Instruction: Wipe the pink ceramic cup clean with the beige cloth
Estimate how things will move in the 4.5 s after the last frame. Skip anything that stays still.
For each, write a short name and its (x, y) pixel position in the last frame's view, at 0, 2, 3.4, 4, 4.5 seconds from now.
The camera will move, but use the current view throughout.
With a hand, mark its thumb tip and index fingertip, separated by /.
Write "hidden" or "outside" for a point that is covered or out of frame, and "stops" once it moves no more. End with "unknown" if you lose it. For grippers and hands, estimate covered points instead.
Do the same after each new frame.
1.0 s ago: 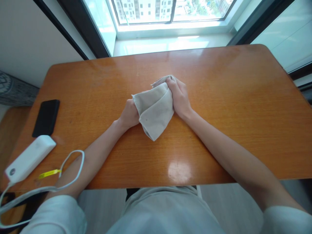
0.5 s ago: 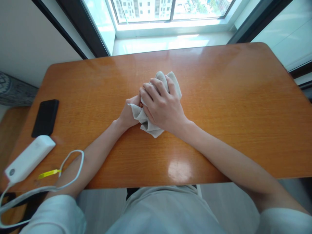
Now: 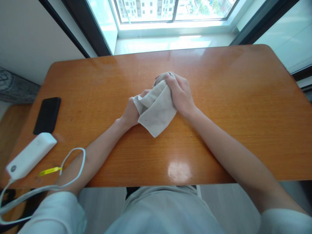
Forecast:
right hand: (168, 70)/(155, 84) (167, 77)/(154, 84) (165, 79)/(154, 85) (148, 94)/(142, 89) unknown

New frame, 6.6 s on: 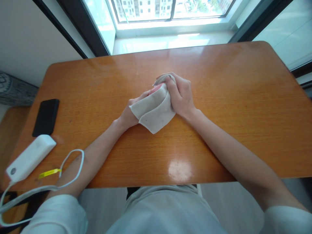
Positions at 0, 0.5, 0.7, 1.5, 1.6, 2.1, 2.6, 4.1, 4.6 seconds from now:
beige cloth: (156, 107) (157, 112) (156, 113) (155, 111) (156, 116) (155, 108) (160, 103) (157, 104) (156, 110)
right hand: (167, 76)/(155, 87) (144, 100)/(139, 100) (152, 82)/(149, 90) (158, 85)/(151, 88) (147, 96)/(142, 97) (162, 73)/(153, 85) (175, 69)/(163, 85) (175, 73)/(163, 85) (144, 101)/(136, 92)

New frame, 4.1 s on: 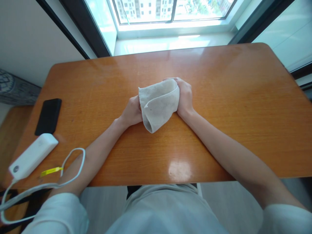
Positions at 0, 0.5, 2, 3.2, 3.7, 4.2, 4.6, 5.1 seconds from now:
beige cloth: (158, 103) (157, 109) (160, 107) (154, 101) (157, 108) (151, 103) (169, 106) (154, 110)
left hand: (157, 112)/(149, 105) (157, 106)/(148, 105) (157, 105)/(152, 98) unknown
right hand: (176, 73)/(164, 85) (145, 101)/(138, 92) (148, 97)/(138, 88) (178, 85)/(167, 65) (172, 70)/(154, 77) (168, 82)/(158, 64) (164, 68)/(157, 83) (165, 77)/(149, 79)

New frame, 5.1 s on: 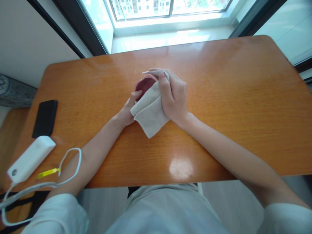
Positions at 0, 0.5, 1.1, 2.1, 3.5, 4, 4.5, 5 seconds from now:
pink ceramic cup: (147, 87) (147, 90) (146, 89) (140, 89) (135, 77) (145, 82) (156, 95) (152, 94)
beige cloth: (151, 110) (153, 115) (144, 114) (144, 117) (143, 109) (144, 148) (180, 169) (184, 164)
left hand: (142, 87)/(152, 89) (145, 88)/(154, 96) (140, 88)/(150, 87) (140, 86)/(147, 89) (141, 88)/(145, 86) (131, 74)/(140, 87) (150, 85)/(151, 92) (144, 82)/(146, 84)
right hand: (161, 75)/(145, 78) (152, 73)/(140, 83) (160, 92)/(145, 75) (148, 94)/(134, 78) (138, 104)/(127, 86) (143, 160)/(124, 144) (224, 159)/(211, 159) (222, 147)/(213, 146)

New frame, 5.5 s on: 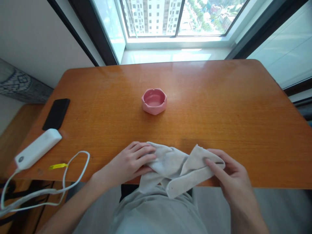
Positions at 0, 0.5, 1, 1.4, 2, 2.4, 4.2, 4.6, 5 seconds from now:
beige cloth: (175, 168) (132, 168) (157, 148) (153, 156) (152, 159) (155, 160) (156, 173) (153, 151) (152, 150)
left hand: (153, 167)/(156, 159) (91, 142)/(102, 136) (155, 191)/(157, 180) (119, 189)/(127, 188) (117, 189)/(124, 189) (117, 195)/(124, 191) (114, 192)/(117, 195) (125, 140)/(125, 141) (124, 135)/(123, 136)
right hand: (204, 159)/(203, 154) (177, 161)/(175, 163) (217, 180)/(218, 170) (192, 187)/(184, 180) (168, 151)/(163, 138) (204, 155)/(200, 137) (216, 205)/(210, 207) (181, 135)/(181, 136) (181, 130)/(182, 132)

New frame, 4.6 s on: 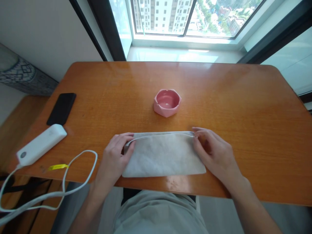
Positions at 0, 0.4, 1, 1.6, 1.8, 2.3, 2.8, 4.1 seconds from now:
beige cloth: (163, 155) (163, 153) (162, 152) (160, 151) (160, 151) (163, 146) (167, 172) (168, 142)
left hand: (134, 141)/(135, 142) (134, 136)/(131, 136) (134, 134)/(131, 136) (156, 160)/(154, 139) (147, 156)/(139, 132) (140, 185)/(141, 173) (152, 214)/(156, 205) (166, 150)/(168, 129)
right hand: (195, 140)/(195, 141) (194, 135)/(195, 136) (192, 133)/(191, 134) (169, 158)/(171, 136) (173, 154)/(181, 132) (169, 185)/(154, 174) (186, 209)/(180, 203) (169, 152)/(170, 129)

